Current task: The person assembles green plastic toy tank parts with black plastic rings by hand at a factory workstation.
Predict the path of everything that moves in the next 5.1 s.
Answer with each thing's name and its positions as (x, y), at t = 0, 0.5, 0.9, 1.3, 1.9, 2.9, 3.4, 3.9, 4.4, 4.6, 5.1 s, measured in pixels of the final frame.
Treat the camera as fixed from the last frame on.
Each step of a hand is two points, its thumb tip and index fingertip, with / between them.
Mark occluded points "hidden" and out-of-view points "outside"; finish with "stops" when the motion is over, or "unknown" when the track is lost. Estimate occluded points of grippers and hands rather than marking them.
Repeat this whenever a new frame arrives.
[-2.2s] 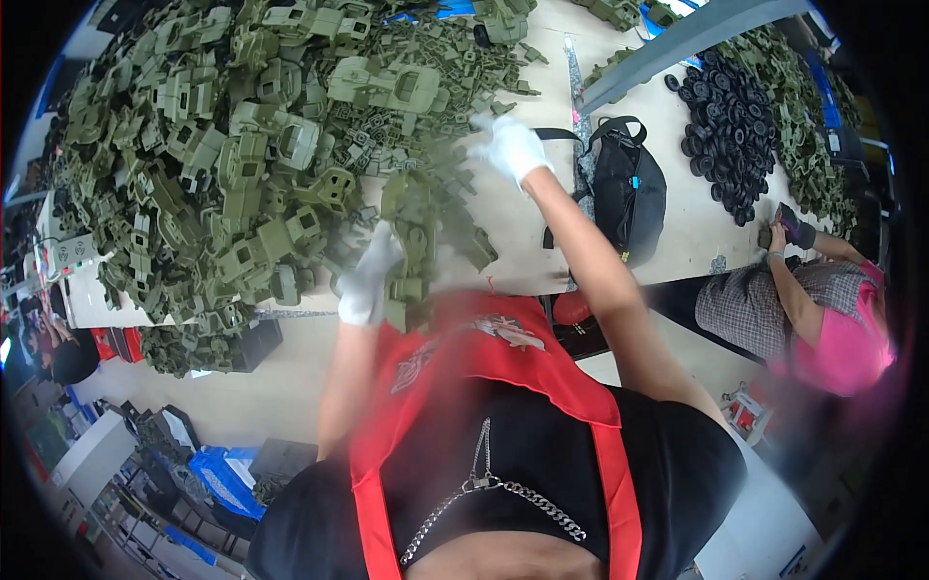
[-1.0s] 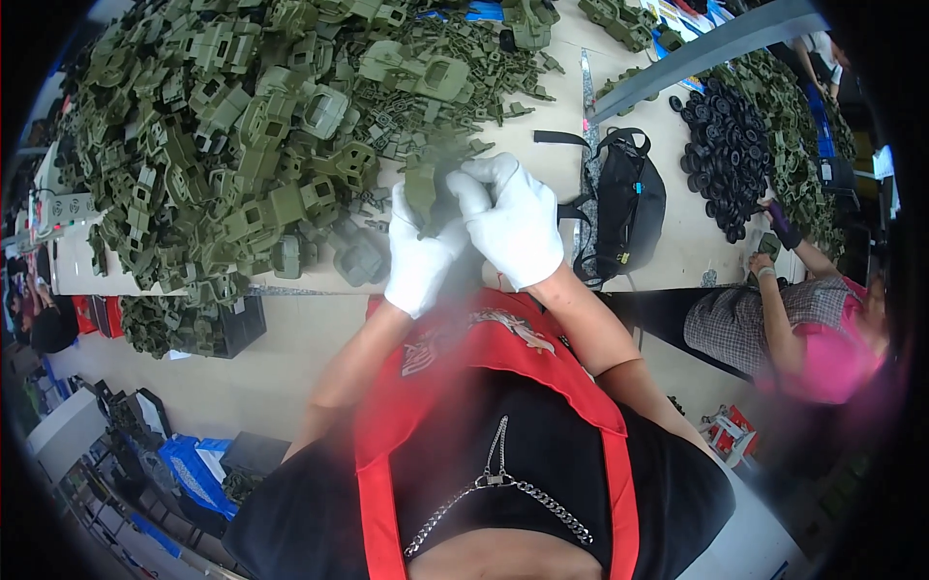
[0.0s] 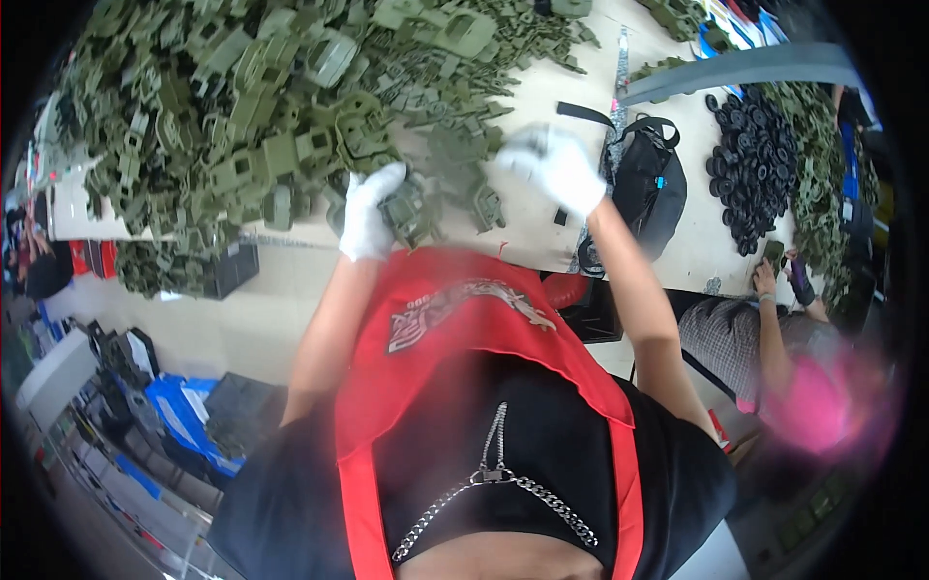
green toy vehicle body shell: (389, 181) (392, 218) (396, 220) (400, 212) (413, 192) (435, 216) (427, 257) (453, 228) (425, 249) (443, 261) (422, 218)
green toy chassis plate: (470, 181) (470, 181) (470, 181) (470, 181) (470, 209) (450, 207) (443, 242) (465, 215) (430, 239) (444, 251) (426, 209)
left hand: (401, 175)/(403, 165) (416, 230)/(419, 220) (420, 252)/(430, 241) (422, 235)/(432, 227) (357, 173)/(406, 163) (417, 254)/(415, 165) (453, 291)/(452, 226) (430, 244)/(421, 181) (432, 273)/(426, 225) (435, 275)/(428, 222) (418, 179)/(439, 186)
right hand: (505, 159)/(508, 146) (447, 256)/(467, 247) (442, 249)/(461, 247) (443, 246)/(462, 234) (485, 175)/(474, 124) (473, 248)/(473, 152) (447, 267)/(450, 205) (504, 178)/(503, 149) (406, 258)/(416, 215) (434, 251)/(428, 208) (433, 247)/(431, 170)

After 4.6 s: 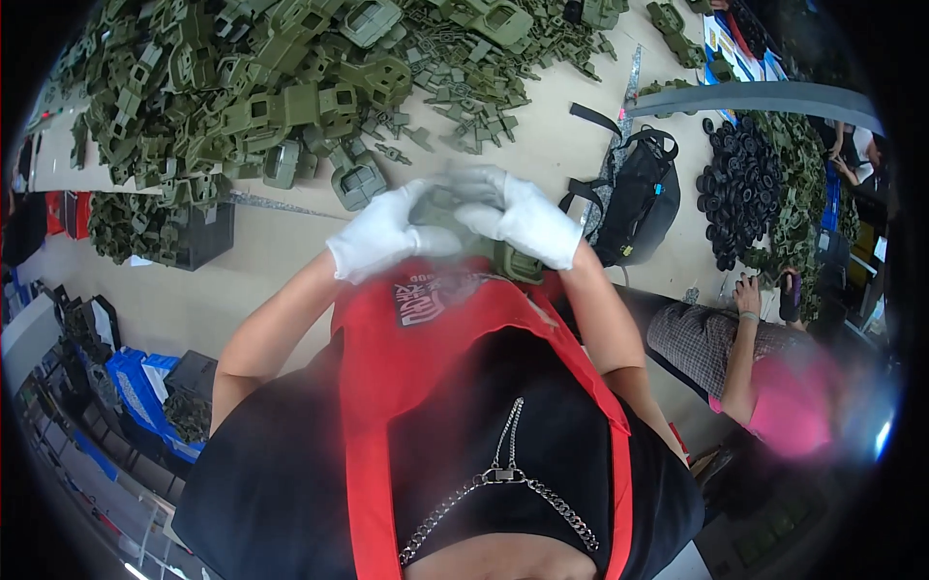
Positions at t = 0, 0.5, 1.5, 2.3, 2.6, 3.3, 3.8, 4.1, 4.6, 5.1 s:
green toy vehicle body shell: (462, 229) (445, 184) hidden hidden hidden hidden hidden hidden hidden hidden
green toy vehicle body shell: (483, 16) (483, 16) (483, 16) (467, 35) (453, 121) (431, 110) (458, 122) (465, 105) (472, 97) (477, 127)
green toy chassis plate: (459, 222) (450, 179) hidden hidden hidden hidden hidden hidden hidden hidden
left hand: (455, 240)/(446, 191) (445, 145)/(460, 158) (469, 100)/(445, 77) (456, 89)/(391, 60) (454, 157)/(431, 86) (439, 102)/(440, 99) (472, 137)/(457, 85) (476, 133)/(451, 90) (491, 122)/(459, 84) (480, 152)/(483, 130)
right hand: (458, 216)/(450, 175) (455, 213)/(468, 135) (478, 147)/(478, 139) (498, 61)/(502, 43) (463, 161)/(458, 137) (527, 90)/(528, 75) (523, 94)/(514, 87) (500, 101)/(504, 97) (498, 88)/(512, 79) (498, 106)/(493, 101)

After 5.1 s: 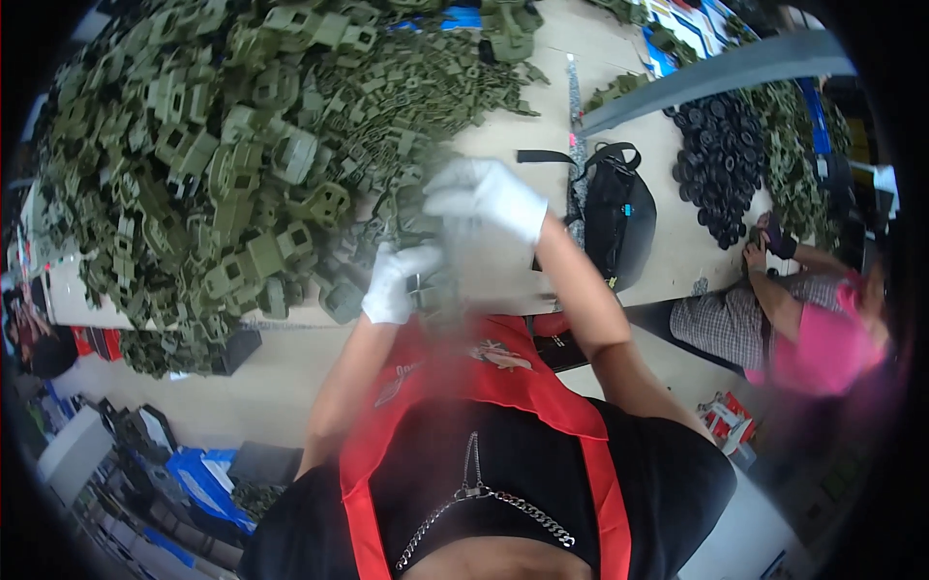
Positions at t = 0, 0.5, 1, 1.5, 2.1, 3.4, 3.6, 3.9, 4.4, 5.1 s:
green toy vehicle body shell: (414, 246) (368, 258) (369, 289) (346, 275) (376, 270) (401, 264) (399, 253) (386, 253) (356, 236) (428, 347)
green toy chassis plate: hidden hidden hidden hidden (497, 226) (423, 268) (421, 261) (404, 261) (376, 247) (441, 328)
left hand: (432, 255)/(432, 228) (377, 254)/(376, 231) (406, 287)/(395, 260) (366, 274)/(360, 242) (381, 264)/(384, 239) (383, 244)/(407, 185) (366, 242)/(404, 177) (341, 254)/(379, 170) (342, 218)/(360, 177) (448, 355)/(438, 290)
right hand: (434, 208)/(432, 197) (471, 241)/(466, 223) (426, 310)/(427, 295) (407, 237)/(407, 202) (503, 183)/(497, 169) (420, 217)/(423, 184) (414, 214)/(412, 179) (393, 207)/(390, 179) (394, 206)/(393, 159) (472, 347)/(448, 281)

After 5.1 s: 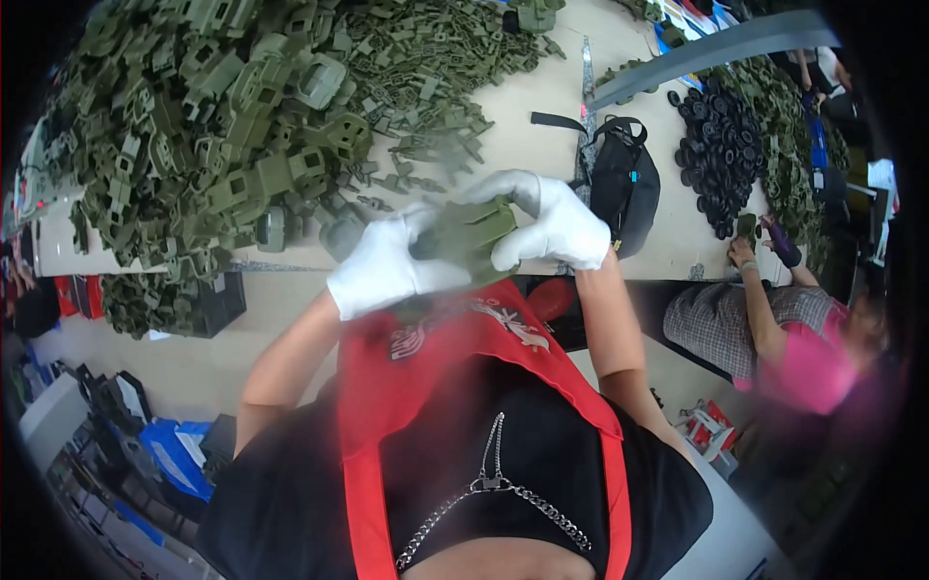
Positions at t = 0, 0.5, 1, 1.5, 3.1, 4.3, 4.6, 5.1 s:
green toy vehicle body shell: (314, 78) (314, 78) (314, 78) (314, 78) (314, 78) (352, 165) (372, 162) (404, 164)
green toy chassis plate: (459, 239) (453, 235) (436, 240) (452, 259) hidden hidden hidden hidden
left hand: (462, 276)/(452, 214) (467, 261)/(456, 227) (444, 271)/(425, 227) (450, 268)/(436, 230) (412, 198)/(399, 181) (372, 203)/(373, 157) (340, 189)/(397, 139) (424, 186)/(380, 128)
right hand: (490, 264)/(467, 197) (485, 220)/(474, 189) (461, 248)/(467, 203) (444, 256)/(438, 228) (361, 56)/(379, 40) (424, 201)/(419, 199) (465, 150)/(473, 128) (480, 129)/(484, 122)

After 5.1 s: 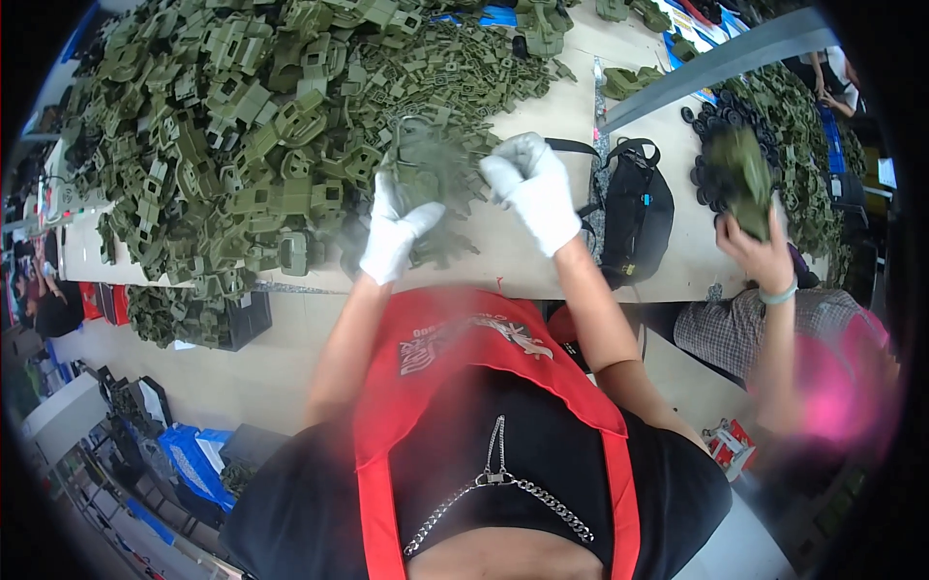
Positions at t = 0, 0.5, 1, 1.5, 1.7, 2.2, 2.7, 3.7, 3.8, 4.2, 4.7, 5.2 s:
green toy vehicle body shell: (418, 196) (418, 212) (433, 206) (413, 220) (414, 238) (404, 228) (408, 256) (398, 254) (398, 251) (369, 237) (347, 233) (346, 221)
left hand: (437, 217)/(396, 161) (437, 209)/(416, 161) (461, 218)/(431, 167) (431, 225)/(417, 172) (417, 232)/(431, 209) (412, 215)/(415, 199) (427, 259)/(421, 236) (422, 269)/(416, 240) (422, 269)/(416, 240) (382, 240)/(393, 217) (301, 234)/(359, 211) (283, 223)/(340, 191)
right hand: (489, 162)/(492, 155) (451, 181)/(457, 168) (456, 167)/(466, 168) (466, 170)/(467, 158) (487, 153)/(492, 132) (466, 281)/(456, 251) (459, 285)/(467, 271) (449, 276)/(455, 269) (449, 277)/(454, 269) (422, 248)/(431, 242) (433, 170)/(439, 151) (435, 167)/(433, 150)

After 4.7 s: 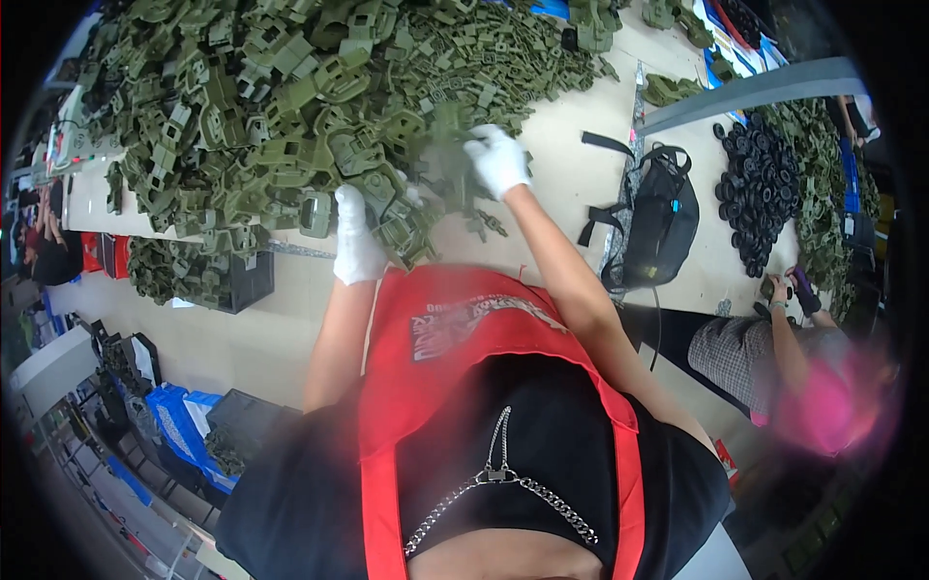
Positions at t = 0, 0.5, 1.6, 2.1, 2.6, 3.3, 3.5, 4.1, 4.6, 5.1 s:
green toy vehicle body shell: (380, 196) (379, 183) (467, 186) (450, 179) (469, 162) (422, 165) (423, 159) (395, 166) (470, 197) (468, 254)
green toy chassis plate: (451, 157) (451, 157) (569, 159) (467, 185) (485, 164) (439, 171) (439, 167) (415, 176) (480, 191) (472, 248)
left hand: (334, 190)/(395, 175) (314, 177)/(377, 153) (397, 159)/(470, 144) (418, 181)/(473, 141) (470, 155)/(487, 106) (376, 160)/(430, 111) (406, 157)/(433, 126) (376, 180)/(411, 130) (434, 284)/(427, 235) (481, 288)/(463, 221)
right hand: (469, 146)/(476, 128) (473, 143)/(471, 126) (574, 147)/(581, 138) (490, 174)/(487, 143) (478, 122)/(493, 98) (418, 134)/(428, 109) (430, 137)/(437, 102) (446, 237)/(478, 150) (530, 228)/(525, 146) (488, 273)/(474, 203)

